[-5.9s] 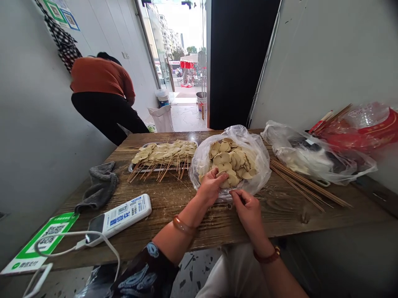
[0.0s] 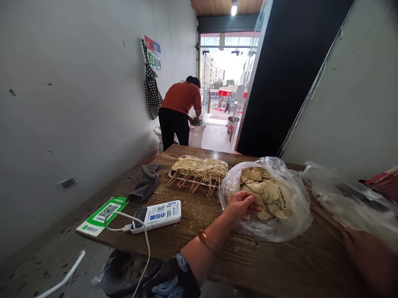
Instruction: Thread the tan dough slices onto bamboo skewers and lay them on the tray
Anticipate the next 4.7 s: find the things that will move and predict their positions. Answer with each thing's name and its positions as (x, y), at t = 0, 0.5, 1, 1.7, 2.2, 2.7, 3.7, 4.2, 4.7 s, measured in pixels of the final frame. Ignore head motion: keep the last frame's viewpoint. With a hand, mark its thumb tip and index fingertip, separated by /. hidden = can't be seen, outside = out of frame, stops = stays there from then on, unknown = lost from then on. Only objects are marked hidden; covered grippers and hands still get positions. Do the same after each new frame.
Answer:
clear plastic bag of dough slices: (266, 199) (266, 199) (266, 199) (266, 199) (266, 199) (266, 199) (264, 194) (268, 192) (283, 193)
bamboo skewer: hidden hidden hidden hidden hidden (337, 226) (313, 199) (329, 195) (316, 199)
left hand: (257, 196)/(255, 199) (256, 194)/(255, 198) (257, 194)/(256, 197) (259, 192)/(258, 193) (253, 189)/(253, 190) (253, 189)/(252, 191) (255, 190)/(254, 193) (256, 192)/(255, 194) (265, 192)/(262, 189)

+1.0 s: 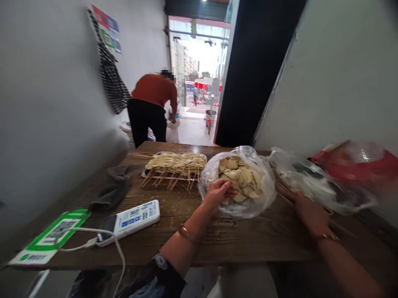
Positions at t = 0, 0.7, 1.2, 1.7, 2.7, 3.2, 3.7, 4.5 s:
clear plastic bag of dough slices: (238, 180) (238, 180) (238, 180) (238, 180) (237, 181) (241, 179) (253, 178) (261, 182)
bamboo skewer: hidden hidden hidden (294, 198) (276, 179) (288, 174) (279, 178) (282, 181)
left hand: (232, 182)/(232, 185) (234, 180)/(233, 181) (229, 178)/(229, 179) (228, 178)/(229, 180) (231, 179)/(230, 182) (231, 180)/(231, 183) (239, 179)/(237, 177) (266, 180)/(254, 175)
right hand: (297, 199)/(294, 199) (298, 197)/(297, 198) (294, 205)/(295, 207) (306, 207)/(303, 205) (265, 184)/(272, 177) (283, 180)/(283, 180) (277, 180)/(276, 177) (280, 182)/(278, 178)

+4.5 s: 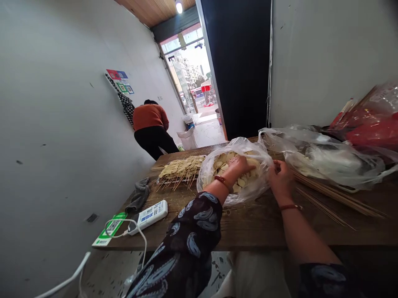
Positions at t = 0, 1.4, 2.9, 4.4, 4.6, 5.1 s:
bamboo skewer: (275, 164) (280, 161) hidden (226, 193) stops
left hand: (257, 167)/(247, 164) (224, 164)/(222, 159) (209, 174)/(208, 176) (216, 177)/(216, 174) stops
right hand: (272, 166)/(272, 162) (274, 163)/(276, 163) (257, 159)/(256, 156) (231, 209)/(228, 203) stops

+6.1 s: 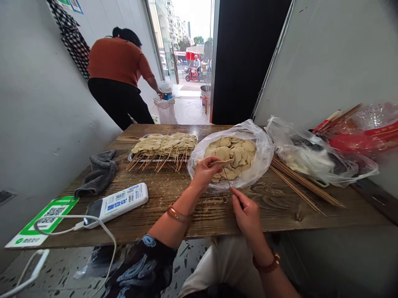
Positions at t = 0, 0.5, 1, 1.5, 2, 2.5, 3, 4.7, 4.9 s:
bamboo skewer: (228, 179) (227, 181) (226, 183) (228, 181) (229, 181) (235, 182) (231, 185) (241, 186) (238, 189)
tan dough slice: (223, 162) (221, 163) (221, 163) (224, 164) (226, 164) (236, 171) (229, 172) (239, 182) (236, 184)
left hand: (224, 165)/(221, 163) (220, 163)/(215, 161) (219, 162)/(215, 163) (222, 164)/(218, 164) (226, 166)/(221, 166) (232, 169)/(231, 169) (229, 166)/(224, 174) (218, 162)/(219, 163) (217, 159)/(215, 161)
right hand: (234, 196)/(228, 188) (233, 199)/(228, 191) (232, 199)/(228, 193) (234, 198)/(229, 192) (235, 197)/(230, 192) (238, 196)/(233, 192) (235, 197)/(230, 193) (244, 196)/(239, 191) (240, 197)/(235, 192)

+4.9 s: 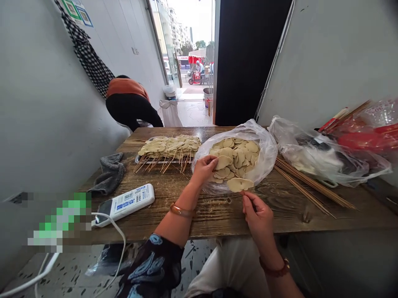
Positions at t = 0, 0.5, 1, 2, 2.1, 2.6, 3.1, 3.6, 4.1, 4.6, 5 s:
bamboo skewer: (242, 190) (233, 194) (232, 195) (234, 193) (233, 193) (232, 195) (233, 194) (234, 193) (235, 192) stops
tan dough slice: (240, 185) (231, 189) (230, 190) (231, 188) (230, 189) (230, 190) (230, 190) (232, 188) (233, 187) (239, 187) (237, 188)
tan dough slice: (222, 162) (219, 159) (219, 158) (221, 160) (219, 160) (219, 161) (221, 163) (224, 162) (231, 168) (238, 176) (234, 177)
left hand: (221, 160)/(219, 161) (216, 158)/(215, 158) (217, 160)/(215, 157) (222, 164)/(221, 161) (221, 163)/(219, 161) (218, 161)/(216, 160) (220, 162)/(217, 162) (223, 163)/(220, 162) (229, 170)/(225, 169) (234, 170)/(235, 173) (239, 178)/(232, 183)
right hand: (245, 197)/(240, 193) (237, 200)/(232, 198) (236, 200)/(232, 199) (237, 199)/(232, 197) (237, 200)/(232, 197) (236, 201)/(232, 198) (237, 201)/(232, 198) (237, 199)/(233, 197) (239, 198)/(234, 197) stops

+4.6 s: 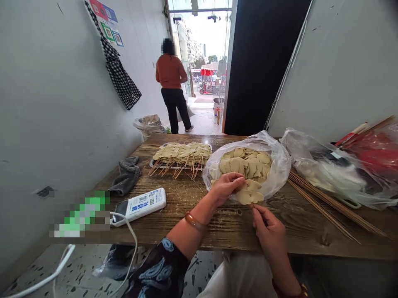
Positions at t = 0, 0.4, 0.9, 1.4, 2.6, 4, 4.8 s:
bamboo skewer: (252, 203) (250, 203) (253, 204) (253, 203) (249, 200) (267, 200) (265, 198)
tan dough slice: (251, 198) (249, 198) (251, 197) (253, 198) (250, 192) (267, 193) (265, 193)
tan dough slice: (250, 186) (246, 187) (247, 189) (249, 189) (247, 182) (266, 184) (265, 185)
tan dough slice: hidden hidden hidden hidden hidden (233, 172) (227, 167)
left hand: (247, 180)/(247, 183) (252, 189)/(244, 193) (245, 181)/(249, 188) (252, 191)/(252, 190) (249, 182)/(249, 183) (230, 171)/(231, 168) (227, 168)/(226, 164)
right hand: (253, 209)/(249, 206) (252, 210)/(248, 208) (253, 209)/(251, 207) (253, 210)/(252, 207) (251, 208)/(246, 204) (268, 206)/(262, 200) (268, 207)/(258, 200)

